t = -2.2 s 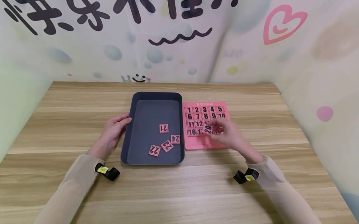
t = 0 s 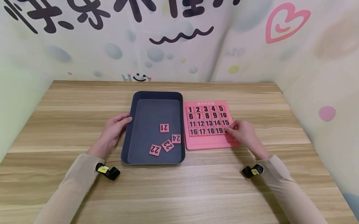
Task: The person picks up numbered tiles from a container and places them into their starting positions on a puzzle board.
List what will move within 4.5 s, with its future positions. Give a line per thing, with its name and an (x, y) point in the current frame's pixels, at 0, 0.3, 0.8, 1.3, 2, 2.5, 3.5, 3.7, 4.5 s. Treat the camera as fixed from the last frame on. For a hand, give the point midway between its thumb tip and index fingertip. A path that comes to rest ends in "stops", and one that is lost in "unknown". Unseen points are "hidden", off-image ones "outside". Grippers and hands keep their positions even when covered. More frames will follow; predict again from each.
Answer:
pink number tile 21: (164, 128) (164, 128) (164, 128) (164, 128) (165, 128) (169, 124) (199, 132) (197, 133) (194, 133)
right hand: (227, 131) (228, 134) (223, 131) (180, 122) (161, 127) (168, 125) (196, 133) (197, 134) (193, 133)

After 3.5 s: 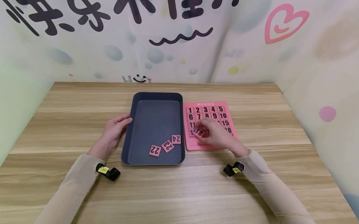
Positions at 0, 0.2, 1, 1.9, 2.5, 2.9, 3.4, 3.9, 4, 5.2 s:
pink number tile 21: (199, 133) (196, 134) (194, 133) (196, 141) stops
pink number tile 22: (155, 151) (155, 151) (155, 151) (155, 151) (155, 151) (155, 151) (155, 151) (154, 151) (153, 151) (199, 134)
right hand: (196, 134) (196, 134) (193, 134) (196, 142) (182, 133) (162, 143) (162, 144) (154, 149) (153, 150) (199, 136)

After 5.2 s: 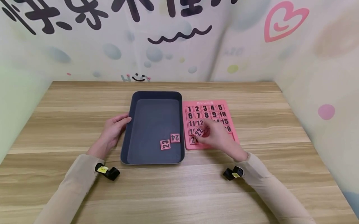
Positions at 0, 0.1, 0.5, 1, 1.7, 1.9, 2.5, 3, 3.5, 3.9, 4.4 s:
pink number tile 22: (199, 133) (200, 133) (199, 132) (198, 133) (204, 138) stops
right hand: (198, 135) (200, 136) (199, 136) (197, 133) (205, 139) (204, 138) (201, 138) (174, 135) (161, 143) (160, 146) (168, 141)

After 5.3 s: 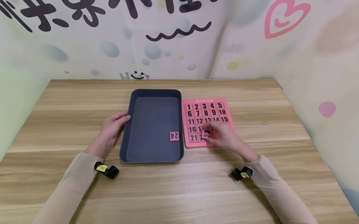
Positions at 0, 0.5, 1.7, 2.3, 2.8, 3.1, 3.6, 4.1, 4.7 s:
pink number tile 24: (174, 136) (174, 136) (174, 136) (174, 136) (173, 136) (164, 136) (162, 136) (162, 136) (166, 133)
right hand: (204, 134) (202, 133) (211, 136) (173, 130) (166, 136) (158, 136) (161, 135) (161, 136) (166, 133)

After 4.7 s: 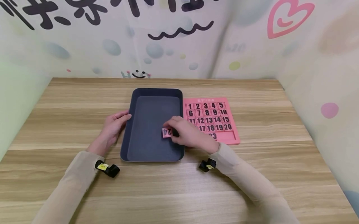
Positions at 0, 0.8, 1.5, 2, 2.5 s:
pink number tile 24: (167, 133) (209, 128) (214, 131) (211, 131) (212, 133)
right hand: (167, 132) (209, 128) (212, 131) stops

